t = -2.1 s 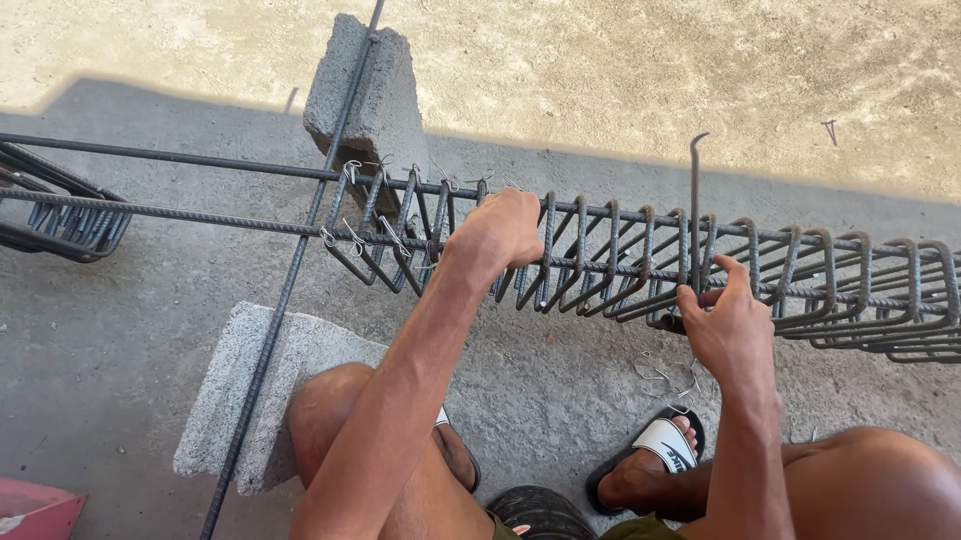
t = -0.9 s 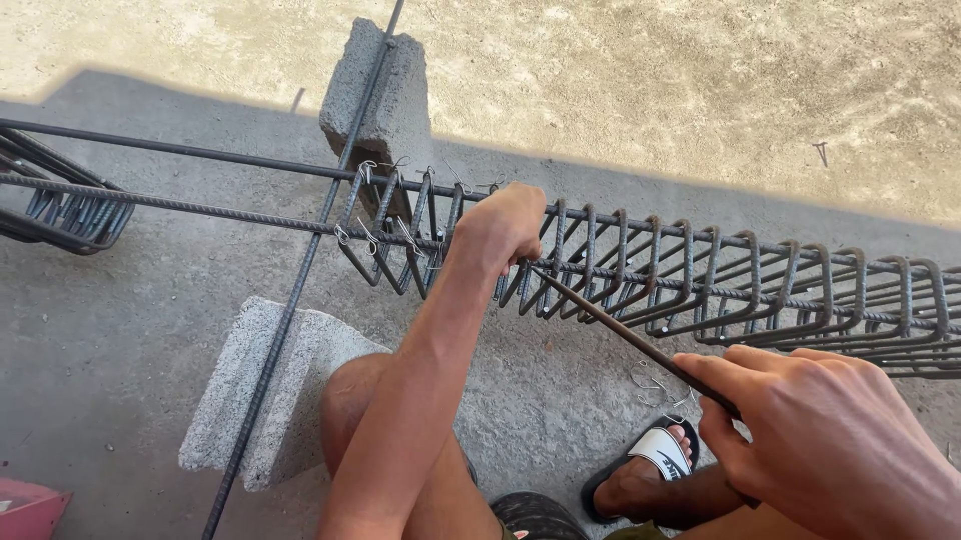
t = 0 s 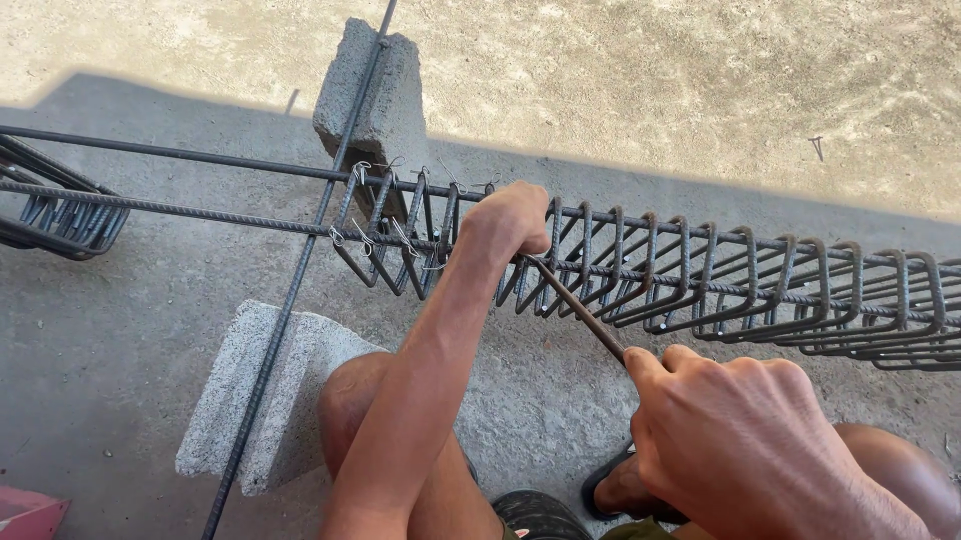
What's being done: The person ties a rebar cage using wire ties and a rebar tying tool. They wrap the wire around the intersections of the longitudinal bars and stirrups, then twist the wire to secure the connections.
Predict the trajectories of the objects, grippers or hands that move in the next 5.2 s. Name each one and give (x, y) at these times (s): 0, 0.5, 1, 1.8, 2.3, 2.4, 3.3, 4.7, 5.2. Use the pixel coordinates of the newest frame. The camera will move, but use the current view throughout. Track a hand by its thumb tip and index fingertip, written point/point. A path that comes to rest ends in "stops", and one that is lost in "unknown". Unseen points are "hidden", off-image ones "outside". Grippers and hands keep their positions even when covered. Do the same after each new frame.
T-handled rebar tying hook: (608, 341) (590, 347) (549, 366) (591, 336) (593, 348) (592, 353) (581, 362) stops
left hand: (517, 244)/(521, 244) (521, 245)/(523, 246) (519, 244)/(523, 245) (524, 245)/(524, 247) (530, 247)/(525, 251) (534, 248)/(529, 253) (516, 254)/(512, 253) stops
right hand: (593, 495)/(668, 384) (627, 437)/(620, 353) (605, 446)/(581, 388) (607, 472)/(642, 390) (647, 449)/(639, 371) (619, 467)/(634, 377) (613, 504)/(616, 398) (645, 473)/(607, 395) (652, 477)/(611, 399)

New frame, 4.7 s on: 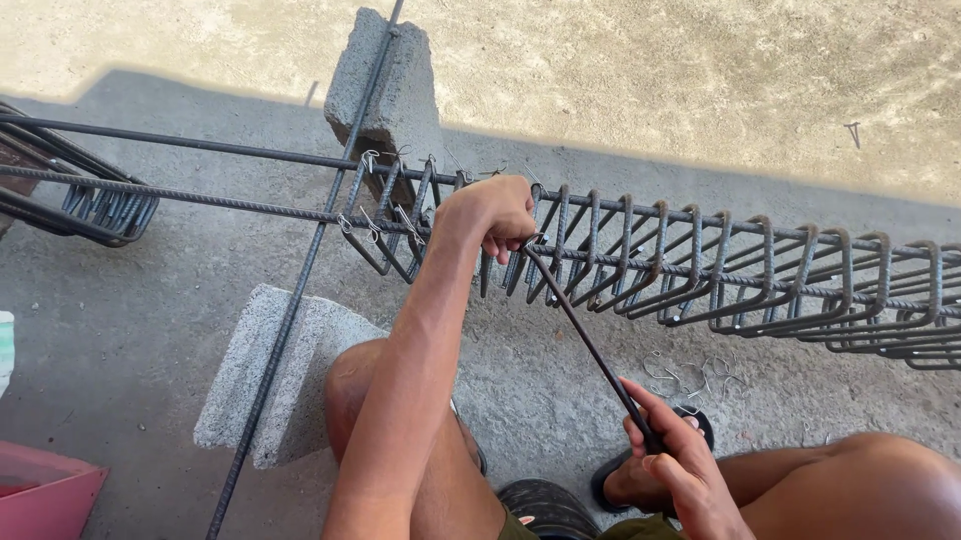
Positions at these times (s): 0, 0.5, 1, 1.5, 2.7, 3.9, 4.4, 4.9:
T-handled rebar tying hook: (593, 353) (592, 350) (572, 348) (548, 334) (575, 334) (560, 325) (550, 329) (578, 327)
left hand: (516, 245)/(516, 250) (536, 248)/(516, 246) (534, 240)/(521, 219) (530, 241)/(517, 219) (541, 247)/(525, 239) (530, 243)/(521, 242) stops
right hand: (656, 467)/(618, 388) (663, 471)/(622, 392) (621, 468)/(591, 394) (589, 434)/(555, 381) (611, 393)/(589, 406) (564, 360)/(568, 398) (552, 358)/(551, 392) (584, 364)/(598, 388)

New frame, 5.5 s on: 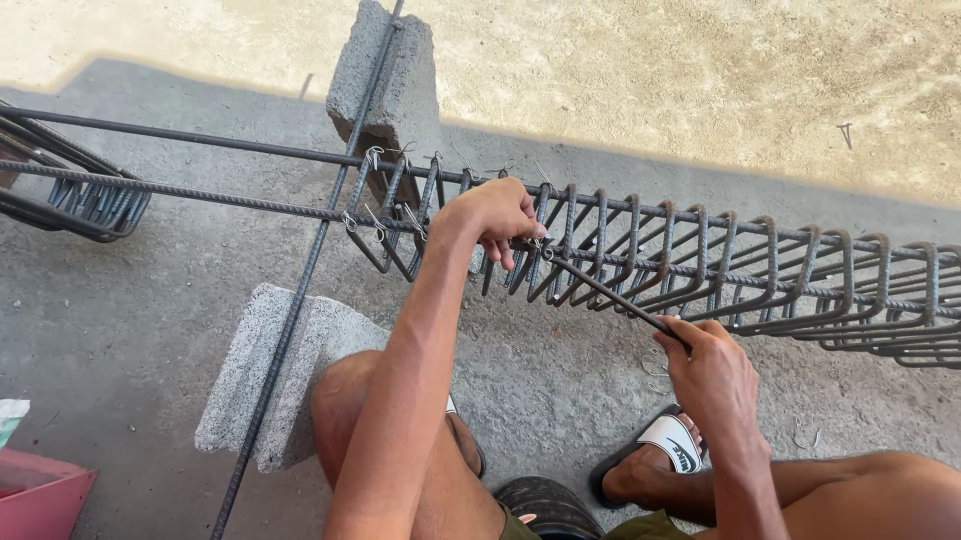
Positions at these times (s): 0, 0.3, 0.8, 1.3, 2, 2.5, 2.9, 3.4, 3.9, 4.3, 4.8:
T-handled rebar tying hook: (629, 306) (656, 301) (640, 296) (599, 240) (577, 242) (578, 239) (573, 251) (579, 234) (579, 211) (591, 214) (589, 212)
left hand: (532, 237)/(526, 245) (538, 240)/(525, 242) (525, 239)/(528, 238) (501, 198)/(502, 213) (515, 255)/(504, 287) (496, 228)/(490, 234) (503, 226)/(495, 232) (529, 231)/(509, 228) (530, 239)/(517, 246) stops
right hand: (659, 336)/(663, 323) (710, 314)/(706, 301) (655, 364)/(646, 375) (605, 307)/(601, 238) (584, 313)/(583, 237) (569, 331)/(583, 241) (556, 346)/(581, 259) (541, 340)/(586, 252) (550, 257)/(567, 250) (553, 257)/(573, 249) (556, 259)/(578, 246)

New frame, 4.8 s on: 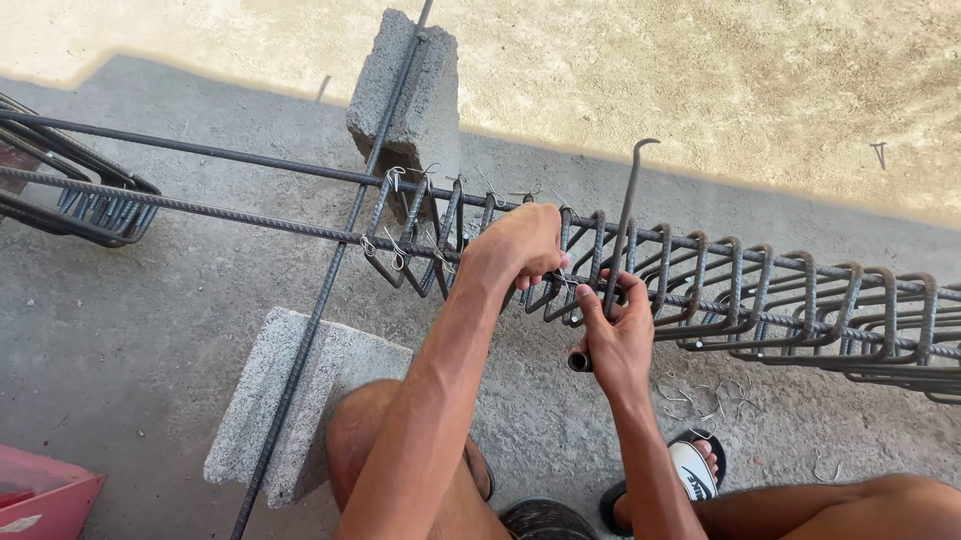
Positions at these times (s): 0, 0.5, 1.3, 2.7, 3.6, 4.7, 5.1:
T-handled rebar tying hook: (620, 243) (583, 301) (576, 285) (552, 298) (551, 295) (569, 287) (573, 288)
left hand: (553, 261)/(547, 276) (545, 252)/(538, 259) (551, 222)/(531, 239) (537, 190)/(518, 208) (545, 201)/(521, 213) stops
right hand: (584, 290)/(606, 276) (566, 351)/(587, 312) (564, 336)/(578, 306) (542, 352)/(558, 311) (551, 347)/(558, 309) (566, 332)/(577, 298) (567, 331)/(578, 299)

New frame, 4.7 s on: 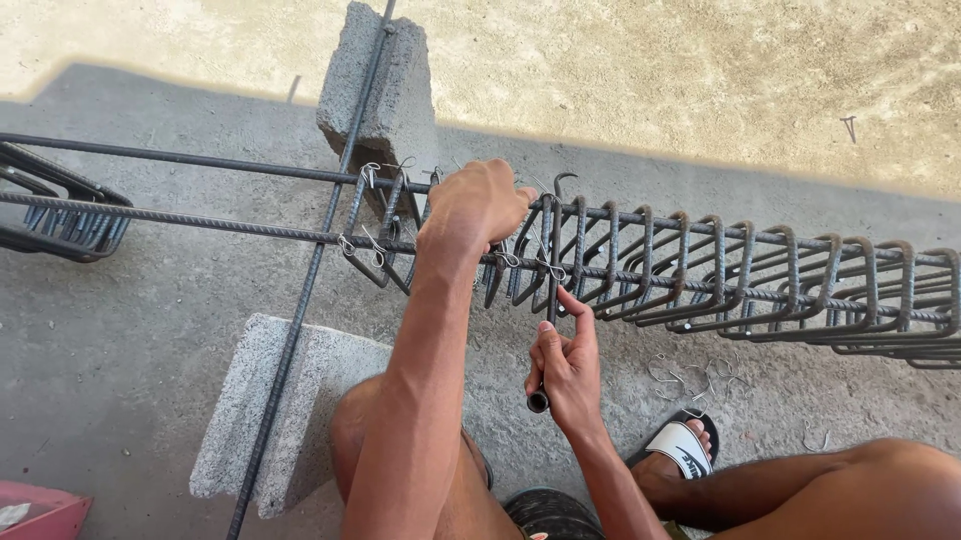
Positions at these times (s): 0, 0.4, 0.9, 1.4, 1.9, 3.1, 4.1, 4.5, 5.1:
T-handled rebar tying hook: (553, 279) (556, 280) (560, 280) (554, 279) (558, 280) (769, 252) (781, 273) (775, 273) (771, 276)
left hand: (523, 193)/(498, 208) (519, 191)/(497, 206) (521, 190)/(498, 208) (520, 191)/(497, 210) (522, 189)/(498, 213) (555, 233)/(520, 260) (669, 369)/(666, 363) (663, 376)/(662, 369) (659, 392)/(665, 391)
right hand: (552, 325)/(561, 290) (552, 323)/(562, 291) (559, 324)/(568, 292) (552, 322)/(559, 290) (559, 326)/(566, 293) (790, 300)/(786, 261) (806, 324)/(800, 286) (802, 326)/(797, 288) (794, 321)/(789, 290)

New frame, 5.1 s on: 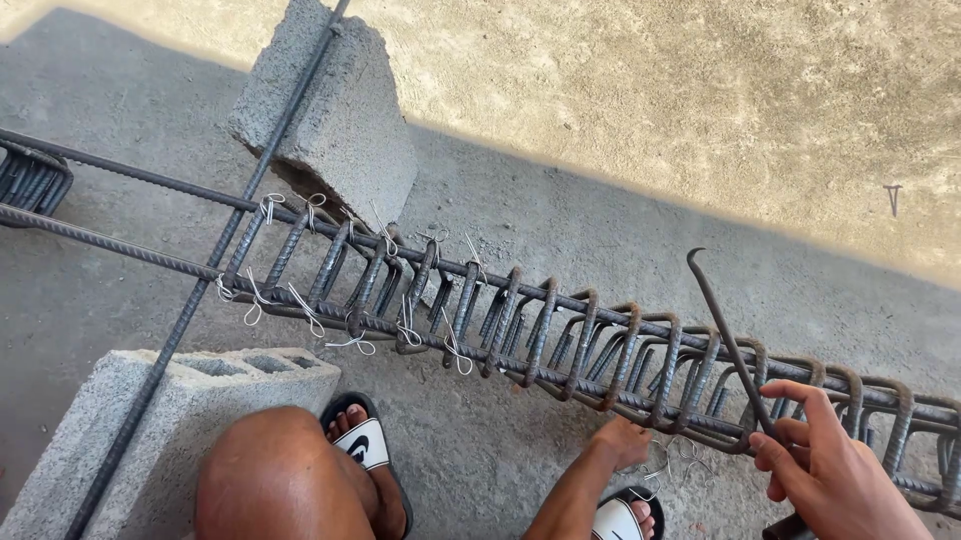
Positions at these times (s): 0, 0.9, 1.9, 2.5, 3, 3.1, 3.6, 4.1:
T-handled rebar tying hook: (745, 375) (742, 381) (646, 403) (711, 363) (706, 372) stops
thin silver wire tie: hidden hidden (485, 281) (494, 300) (579, 364) (596, 359) (584, 402) (587, 404)
left hand: (623, 452)/(631, 451) (616, 457)/(603, 461) (505, 291)/(473, 314) (493, 276)/(479, 313) (564, 324)/(561, 361) (582, 341)/(571, 375) (603, 381)/(564, 428) (603, 392)/(559, 445)
right hand: (760, 435)/(766, 394) (735, 422)/(755, 385) (627, 441)/(653, 382) (690, 397)/(716, 351) (654, 361)/(618, 350) (637, 364)/(580, 381) (605, 395)/(573, 421) (591, 404)/(607, 465)

